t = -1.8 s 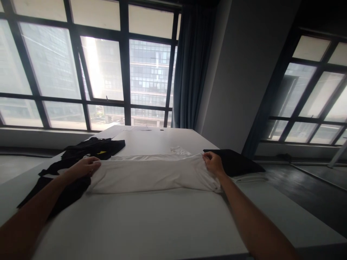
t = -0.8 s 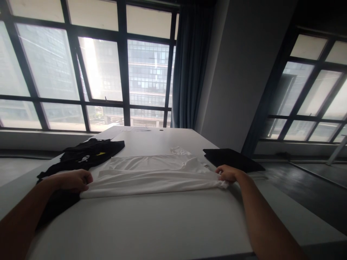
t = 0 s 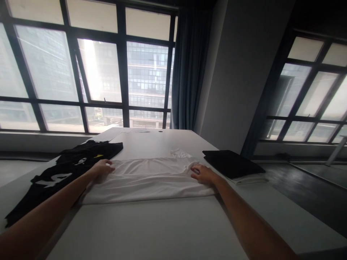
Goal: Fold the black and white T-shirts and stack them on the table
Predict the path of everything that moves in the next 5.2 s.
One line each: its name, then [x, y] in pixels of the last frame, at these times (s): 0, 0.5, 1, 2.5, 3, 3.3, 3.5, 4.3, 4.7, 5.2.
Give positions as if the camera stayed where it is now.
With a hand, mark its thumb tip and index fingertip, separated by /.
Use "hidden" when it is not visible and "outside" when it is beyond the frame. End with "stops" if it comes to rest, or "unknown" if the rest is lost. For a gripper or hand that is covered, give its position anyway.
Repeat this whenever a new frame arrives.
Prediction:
white T-shirt: [151, 181] [150, 180] [148, 181] [155, 181] [158, 181] [159, 182] [158, 183] [151, 179] [143, 175] [145, 170]
left hand: [115, 168]/[112, 166] [109, 160]/[109, 160] [120, 160]/[118, 158] [100, 168]/[100, 170] [115, 183]/[115, 181] [114, 179]/[112, 181] [114, 179]/[113, 181] [110, 180]/[112, 172] [111, 178]/[110, 178] [118, 182]/[124, 180]
right hand: [192, 176]/[190, 169] [192, 176]/[192, 172] [180, 155]/[184, 151] [210, 163]/[206, 167] [206, 188]/[203, 183] [205, 167]/[205, 172] [208, 178]/[208, 183] [186, 172]/[190, 166] [175, 160]/[175, 155] unknown

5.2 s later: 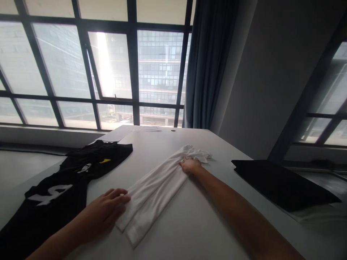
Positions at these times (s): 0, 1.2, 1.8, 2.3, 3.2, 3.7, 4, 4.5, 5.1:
white T-shirt: [158, 188] [187, 212] [190, 208] [191, 209] [189, 206] [192, 207] [200, 230] [185, 223] [186, 221]
left hand: [124, 206]/[132, 200] [173, 254]/[174, 256] [174, 211]/[168, 192] [178, 225]/[180, 199] [166, 225]/[177, 205] [171, 232]/[182, 226] [180, 234]/[177, 229] [168, 209]/[164, 181] [169, 212]/[169, 193]

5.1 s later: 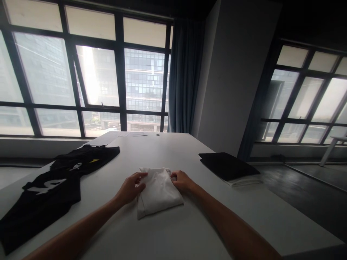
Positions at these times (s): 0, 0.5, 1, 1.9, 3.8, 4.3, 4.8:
white T-shirt: [159, 191] [157, 188] [153, 193] [160, 192] [221, 159] [188, 142] [198, 149]
left hand: [146, 183]/[147, 174] [146, 178]/[148, 166] [151, 190]/[151, 178] [146, 186]/[144, 180] stops
right hand: [169, 182]/[169, 181] [165, 179]/[165, 174] [154, 186]/[155, 174] [166, 183]/[173, 180] [222, 160]/[226, 156] [192, 134]/[193, 130] [200, 152]/[201, 152]

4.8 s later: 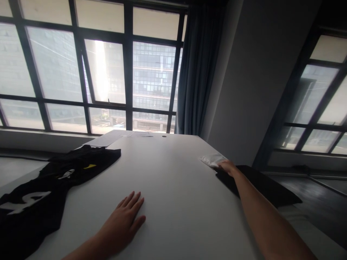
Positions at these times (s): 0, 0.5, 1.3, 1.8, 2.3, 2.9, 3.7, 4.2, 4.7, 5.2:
black T-shirt with white and yellow print: [41, 195] [41, 195] [41, 195] [41, 195] [39, 195] [56, 196] [37, 198] [28, 195] [22, 166] [139, 195]
left hand: [145, 216]/[145, 198] [144, 217]/[144, 199] [145, 217]/[145, 199] [145, 217]/[145, 199] [82, 182]/[74, 181] [93, 186]/[94, 184] [58, 184]/[43, 188] [48, 177]/[45, 184] [39, 148]/[43, 144] [127, 219]/[136, 201]
right hand: [215, 163]/[216, 164] [240, 193]/[237, 185] unknown

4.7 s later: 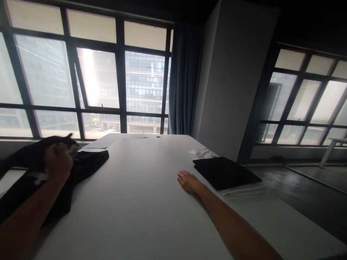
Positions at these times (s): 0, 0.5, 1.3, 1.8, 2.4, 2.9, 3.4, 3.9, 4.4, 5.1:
black T-shirt with white and yellow print: [46, 160] [141, 179] [150, 183] [149, 183] [141, 201] [136, 202] [137, 174] [138, 176] [143, 183] [140, 180]
left hand: [66, 142]/[65, 141] [136, 189]/[140, 181] [121, 180]/[119, 183] [120, 167]/[119, 168] [125, 186]/[125, 176] [107, 171]/[109, 170] [121, 181]/[115, 173] [114, 180]/[112, 172] [113, 183]/[115, 173] [109, 190]/[111, 176]
right hand: [178, 178]/[177, 173] [175, 178]/[175, 167] [200, 156]/[200, 154] [192, 186]/[190, 182] [193, 159]/[192, 165] [199, 148]/[197, 146] [177, 177]/[176, 173] [193, 180]/[187, 174] [198, 177]/[198, 179] [185, 177]/[182, 172]

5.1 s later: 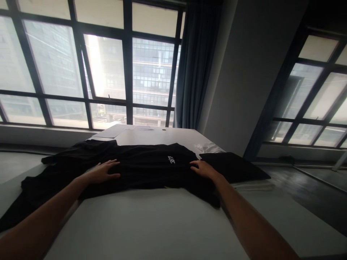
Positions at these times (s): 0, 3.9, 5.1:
right hand: [191, 169]/[189, 165] [194, 168]/[195, 170] [196, 164]/[193, 164]

